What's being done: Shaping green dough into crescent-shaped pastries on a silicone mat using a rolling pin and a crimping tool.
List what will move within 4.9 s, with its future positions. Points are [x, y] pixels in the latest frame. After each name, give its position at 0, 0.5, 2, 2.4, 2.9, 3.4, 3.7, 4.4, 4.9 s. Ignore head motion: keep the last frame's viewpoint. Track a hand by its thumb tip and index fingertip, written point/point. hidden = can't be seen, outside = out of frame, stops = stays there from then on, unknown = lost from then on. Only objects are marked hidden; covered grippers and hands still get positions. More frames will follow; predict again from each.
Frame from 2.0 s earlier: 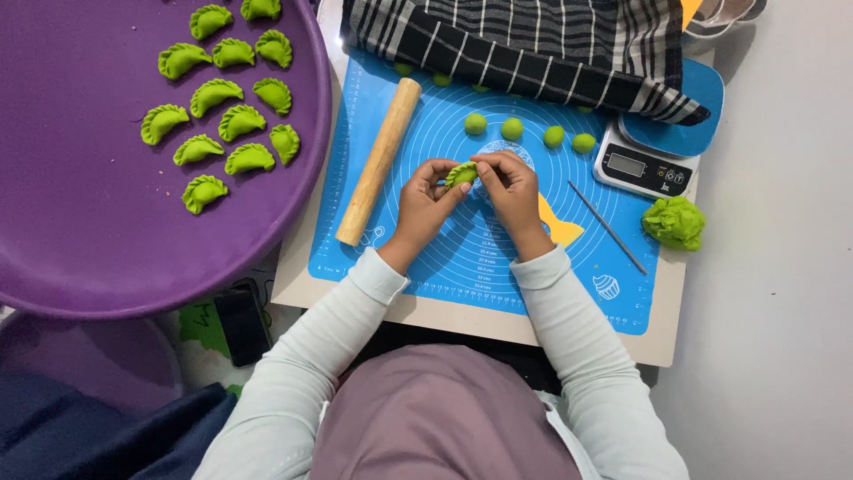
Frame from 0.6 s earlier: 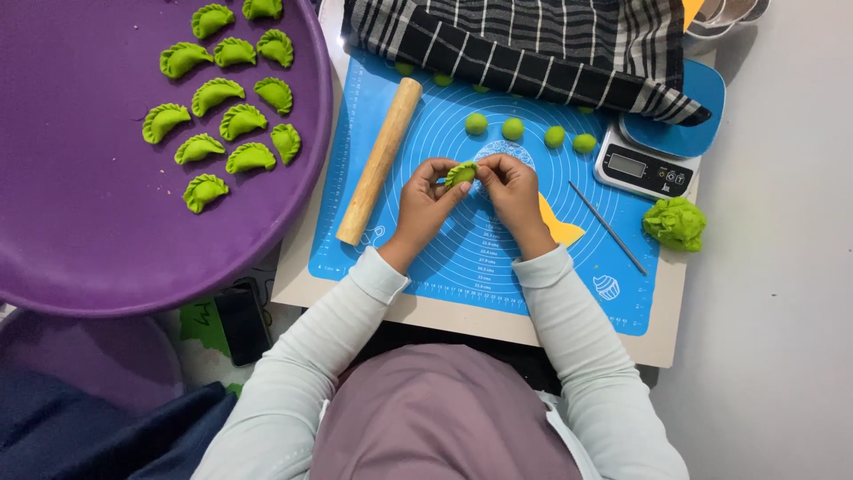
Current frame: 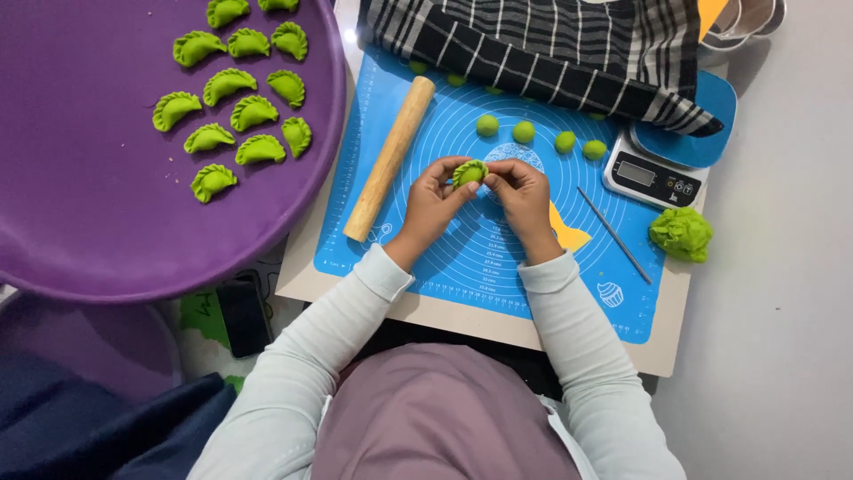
green crescent pastry: [469, 172] [445, 175] [157, 68] [165, 68] [160, 70] [142, 95] [157, 159] [269, 177] [269, 174]
left hand: [478, 183]/[469, 155] [450, 186]/[442, 159] [138, 72]/[130, 60] [158, 78]/[141, 50] [165, 84]/[150, 66] [155, 112]/[131, 96] [166, 177]/[149, 152] [269, 194]/[258, 166] [266, 191]/[251, 153]
right hand: [482, 171]/[483, 165] [471, 177]/[475, 155] [465, 173]/[466, 154] [468, 174]/[468, 155] [470, 173]/[468, 157] [471, 173]/[469, 158] stops

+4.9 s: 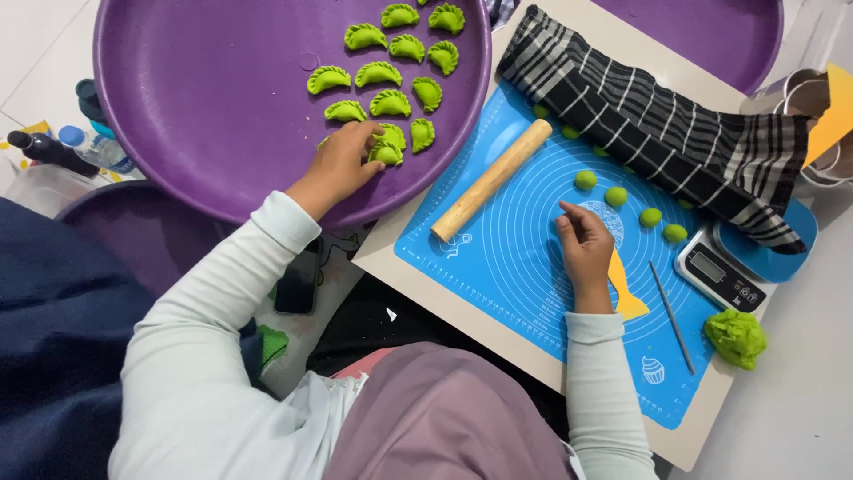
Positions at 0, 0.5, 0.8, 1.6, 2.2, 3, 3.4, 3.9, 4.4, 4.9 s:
small green dough piece: [585, 180] [585, 180] [585, 180] [593, 194] [595, 218] [592, 215] [597, 220] [594, 214] [577, 220] [590, 219]
left hand: [378, 168]/[381, 133] [389, 151]/[391, 121] [556, 222]/[564, 197] [603, 194]/[600, 200] [592, 205]/[587, 228] [599, 221]/[604, 215] [596, 233]/[602, 214] [592, 214]/[591, 211] [581, 228]/[581, 218] [595, 221]/[594, 210]
right hand: [561, 214]/[562, 201] [563, 213]/[562, 205] [575, 213]/[571, 225] [607, 208]/[624, 188] [600, 213]/[603, 206] [608, 213]/[603, 210] [606, 214]/[602, 213] [595, 216]/[599, 206] [580, 219]/[591, 212] [595, 216]/[594, 220]

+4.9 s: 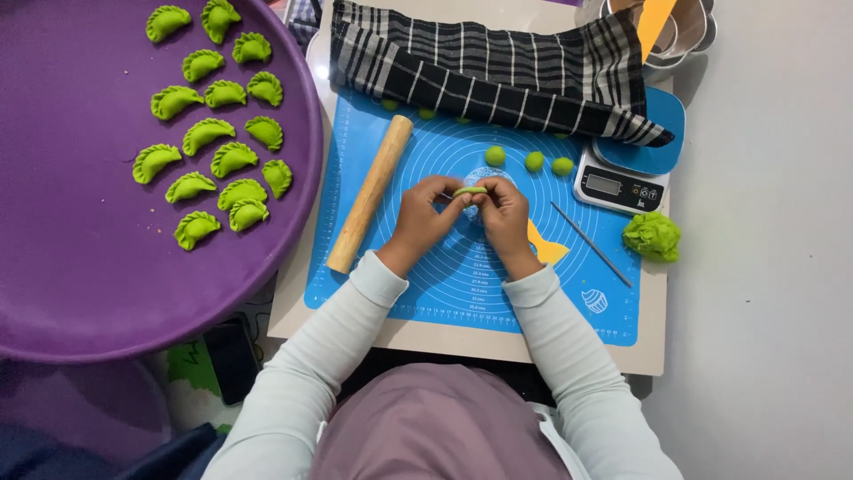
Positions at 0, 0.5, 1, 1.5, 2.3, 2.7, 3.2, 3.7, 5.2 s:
small green dough piece: [469, 192] [474, 190] [468, 190] [464, 190] [460, 196] [471, 190] [461, 201] [455, 221] [453, 215]
wooden rolling pin: [369, 195] [369, 195] [369, 195] [369, 195] [369, 195] [369, 195] [369, 195] [369, 195] [443, 226]
left hand: [470, 195]/[465, 185] [469, 196]/[468, 186] [466, 197]/[467, 186] [464, 197]/[466, 189] [462, 191]/[463, 194] [465, 194]/[467, 188] [456, 202]/[451, 187] [443, 231]/[453, 205] [418, 238]/[429, 213]
right hand: [470, 189]/[472, 192] [474, 189]/[470, 189] [477, 193]/[473, 181] [474, 192]/[470, 182] [467, 194]/[463, 200] [470, 188]/[468, 204] [464, 199]/[465, 194] [468, 222]/[471, 214] [524, 241]/[540, 210]

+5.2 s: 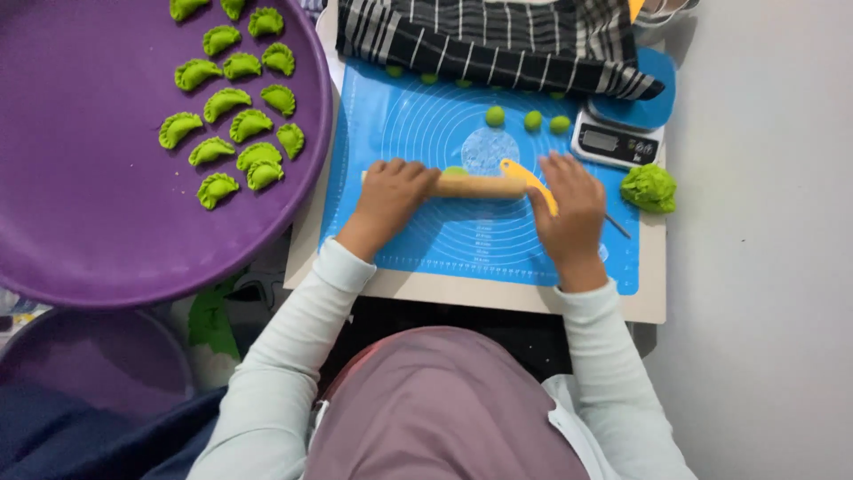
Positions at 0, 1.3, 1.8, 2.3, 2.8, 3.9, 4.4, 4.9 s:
small green dough piece: [456, 172] [456, 172] [456, 172] [456, 149] [454, 171] [456, 161] [457, 138] [456, 166]
wooden rolling pin: [446, 185] [453, 201] [455, 168] [454, 149] [454, 170] [455, 163] [454, 140] [455, 163]
left hand: [423, 198]/[433, 171] [430, 192]/[412, 159] [435, 138]/[417, 100] [440, 96]/[407, 54] [436, 139]/[411, 100] [435, 131]/[411, 92] [439, 87]/[406, 44] [444, 140]/[405, 92]
right hand: [523, 188]/[537, 158] [467, 196]/[487, 155] [474, 142]/[495, 97] [484, 109]/[498, 51] [484, 140]/[498, 101] [480, 134]/[497, 95] [488, 97]/[500, 44] [491, 133]/[502, 89]

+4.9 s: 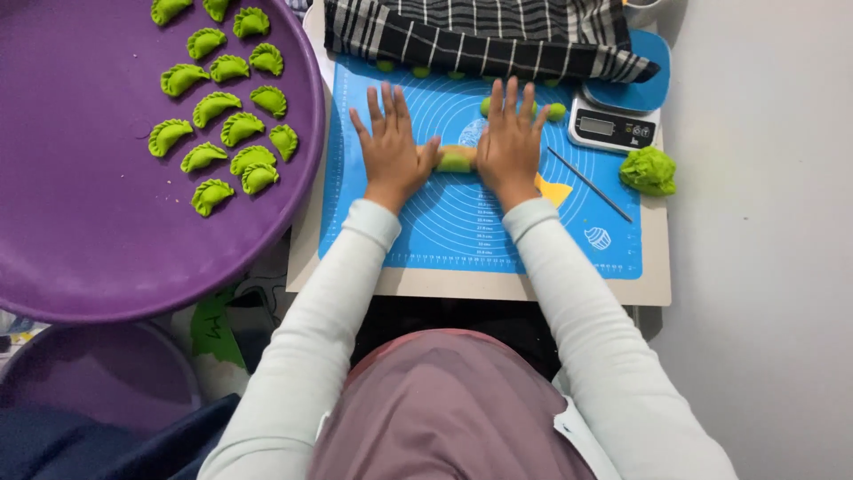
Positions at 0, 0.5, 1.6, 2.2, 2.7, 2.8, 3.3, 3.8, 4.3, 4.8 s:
small green dough piece: [454, 161] [456, 192] [455, 149] [454, 165] stops
wooden rolling pin: [453, 159] [449, 193] [452, 149] [446, 195] [587, 108] [609, 96] [451, 144] [375, 150] [379, 153] [375, 159]
left hand: [441, 136]/[398, 88] [442, 214]/[408, 166] [443, 138]/[413, 89] [482, 300]/[477, 238] [480, 233]/[484, 206] [500, 277]/[508, 230] [463, 203]/[444, 206] [381, 165]/[367, 132] [416, 173]/[409, 136] [442, 164]/[451, 148]
right hand: [488, 126]/[497, 81] [478, 189]/[491, 152] [476, 123]/[487, 84] [485, 206]/[484, 182] [554, 158]/[561, 141] [566, 153]/[574, 135] [470, 194]/[479, 178] [583, 181]/[602, 151] [636, 168]/[635, 164] [637, 157]/[640, 161]

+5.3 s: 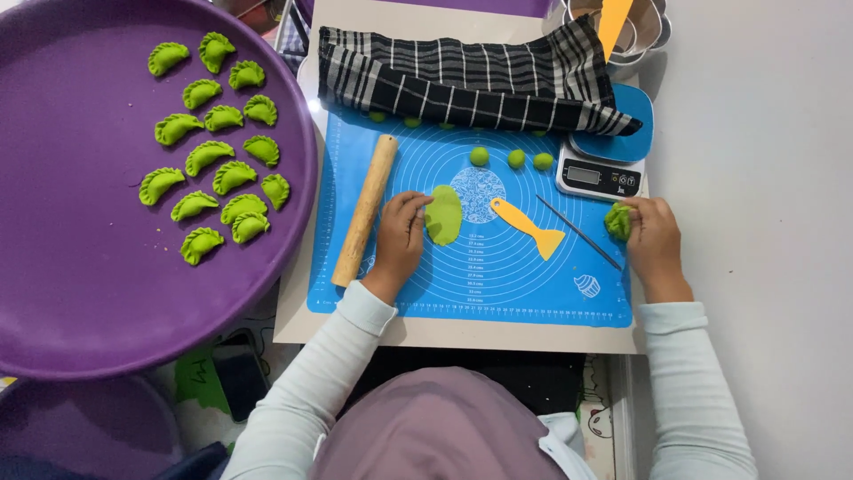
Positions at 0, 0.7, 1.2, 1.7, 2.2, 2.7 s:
right hand: [637, 210]/[628, 205] [658, 230]/[646, 208] [648, 233]/[648, 233] [624, 233]/[634, 230] [635, 237]/[642, 228] [654, 235]/[648, 229]

